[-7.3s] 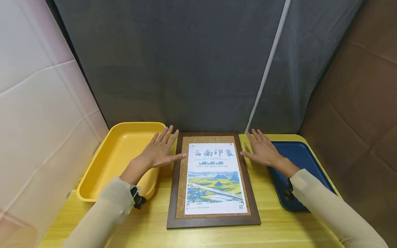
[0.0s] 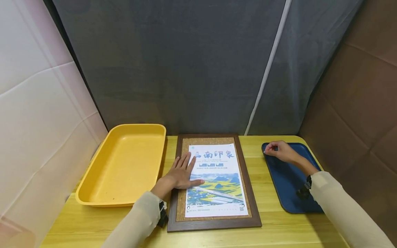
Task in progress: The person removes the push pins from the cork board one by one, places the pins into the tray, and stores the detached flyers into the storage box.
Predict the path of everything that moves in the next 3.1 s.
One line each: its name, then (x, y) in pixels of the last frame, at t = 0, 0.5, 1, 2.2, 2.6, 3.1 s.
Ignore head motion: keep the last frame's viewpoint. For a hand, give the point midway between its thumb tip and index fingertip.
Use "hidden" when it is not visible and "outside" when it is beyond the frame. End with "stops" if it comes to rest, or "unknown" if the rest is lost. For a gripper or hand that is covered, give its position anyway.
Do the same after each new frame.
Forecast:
pink push pin: (264, 152) (272, 156) (275, 159) (276, 161) hidden hidden
right hand: (256, 152) (263, 156) (266, 159) (265, 158) (255, 153) (243, 150)

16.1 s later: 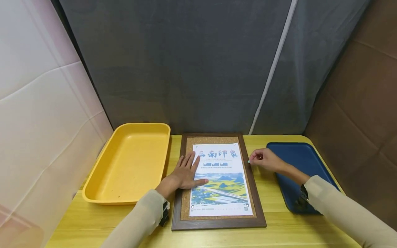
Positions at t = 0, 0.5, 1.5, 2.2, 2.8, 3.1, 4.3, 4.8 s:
light blue push pin: (249, 162) (261, 161) (278, 161) (284, 164) stops
right hand: (242, 161) (252, 162) (270, 161) (276, 164) (275, 166) (276, 166) (264, 166) (255, 172)

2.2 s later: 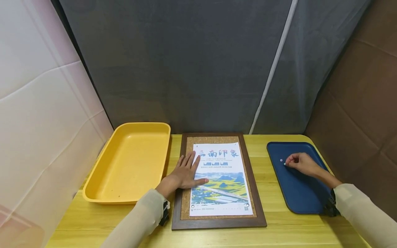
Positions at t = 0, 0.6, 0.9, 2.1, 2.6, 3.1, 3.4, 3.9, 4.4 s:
right hand: (276, 164) (276, 165) (276, 165) (264, 166) (256, 172) (247, 179) (244, 185) (240, 197) (239, 202)

